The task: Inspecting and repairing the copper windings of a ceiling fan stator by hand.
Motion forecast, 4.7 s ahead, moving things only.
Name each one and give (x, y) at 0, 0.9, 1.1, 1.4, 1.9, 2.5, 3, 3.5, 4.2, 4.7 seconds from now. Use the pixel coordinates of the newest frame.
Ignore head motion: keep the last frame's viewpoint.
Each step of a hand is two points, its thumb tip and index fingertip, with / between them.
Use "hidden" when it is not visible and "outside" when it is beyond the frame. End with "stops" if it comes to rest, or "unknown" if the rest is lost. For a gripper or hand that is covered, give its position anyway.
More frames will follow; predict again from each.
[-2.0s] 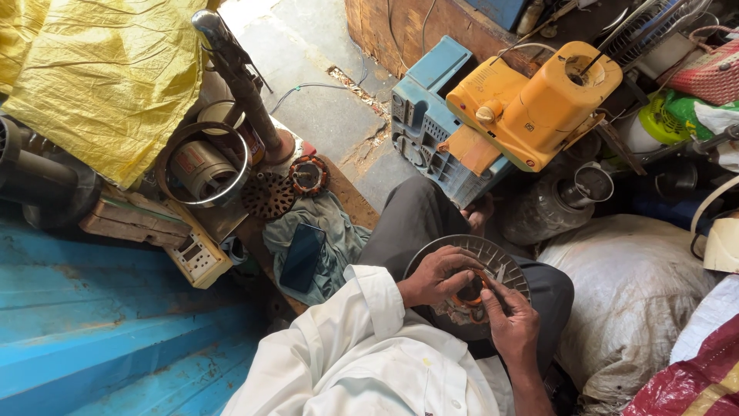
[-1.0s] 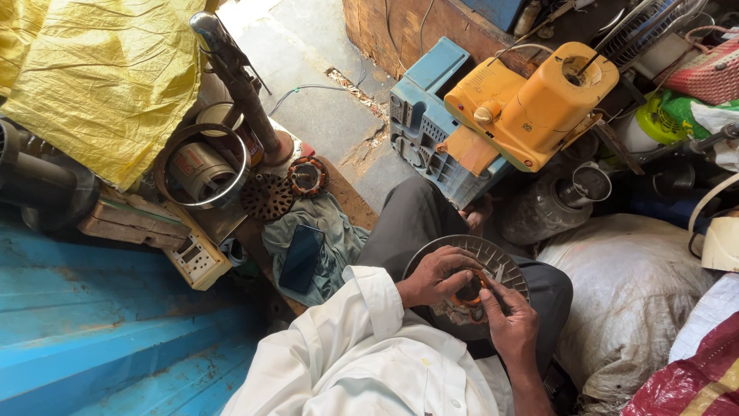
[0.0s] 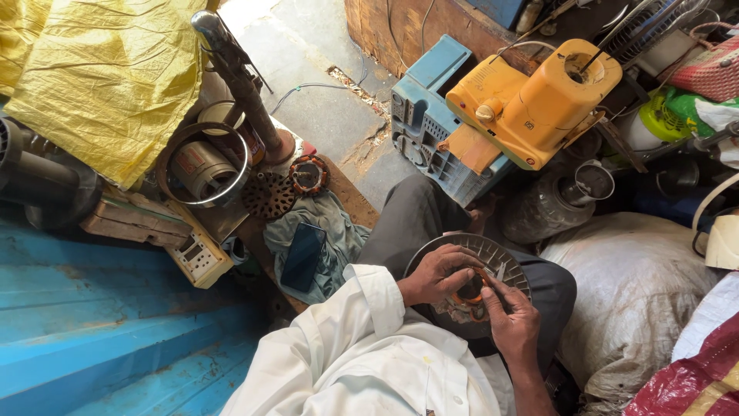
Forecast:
small fan stator with copper windings: (466, 291) (478, 299) (478, 304) (475, 303) (477, 301) (477, 300) (484, 286) (496, 302) (499, 294) (499, 308)
left hand: (470, 275)/(479, 266) (476, 287)/(481, 274) (480, 292)/(478, 282) (479, 291)/(481, 279) (466, 285)/(479, 273) (471, 288)/(476, 277) (483, 271)/(489, 255) (504, 284)/(519, 278) (515, 285)/(532, 274) (511, 307)/(517, 293)
right hand: (485, 290)/(487, 277) (490, 280)/(492, 272) (487, 284)/(493, 274) (490, 283)/(495, 273) (489, 280)/(493, 269) (485, 281)/(490, 267) (515, 292)/(521, 284) (514, 291)/(519, 283) (516, 300)/(523, 290) (518, 309)/(523, 303)

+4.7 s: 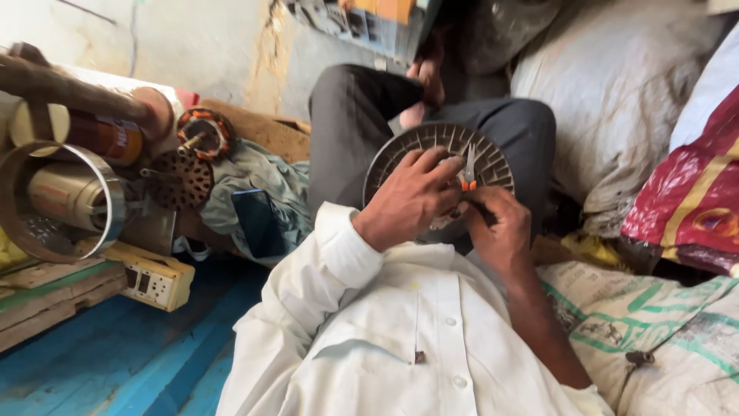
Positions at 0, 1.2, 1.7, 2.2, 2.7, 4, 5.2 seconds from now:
small fan stator with copper windings: (445, 211) (406, 213) (375, 233) (389, 215) (402, 208) (417, 216) (429, 194)
left hand: (452, 210)/(454, 191) (397, 186)/(404, 173) (313, 168)/(322, 148) (374, 190)/(375, 171) (387, 200)/(391, 185) (426, 246)/(420, 173) (395, 199)/(385, 173)
right hand: (466, 202)/(468, 193) (417, 187)/(422, 173) (346, 213)/(341, 153) (394, 187)/(397, 145) (416, 190)/(420, 172) (451, 227)/(451, 191) (463, 193)/(462, 180)

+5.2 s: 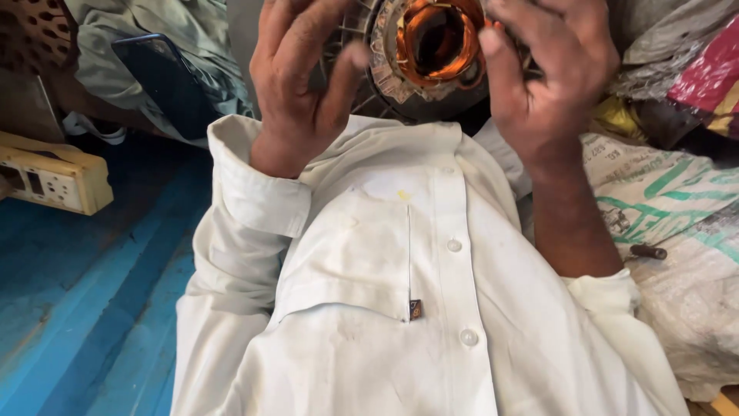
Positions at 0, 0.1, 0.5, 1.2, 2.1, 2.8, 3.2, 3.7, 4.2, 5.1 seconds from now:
small fan stator with copper windings: (432, 44) (423, 50) (416, 53) (433, 37) (439, 31) (433, 37) (426, 59) (401, 63) (447, 52) (398, 58)
left hand: (373, 54)/outside (365, 34)/(370, 4) (389, 57)/(386, 32) (381, 73)/(399, 46) (402, 87)/(428, 64) (412, 32)/outside (403, 34)/(411, 9) (343, 52)/(340, 35) (438, 94)/(424, 77) (368, 113)/(371, 89)
right hand: (491, 41)/(495, 13) (467, 23)/(463, 7) (424, 18)/(405, 11) (449, 81)/(447, 63) (452, 76)/(465, 61) (473, 50)/(488, 15) (448, 53)/(461, 25) (468, 50)/(472, 33) (463, 90)/(469, 68) (463, 61)/(416, 6)

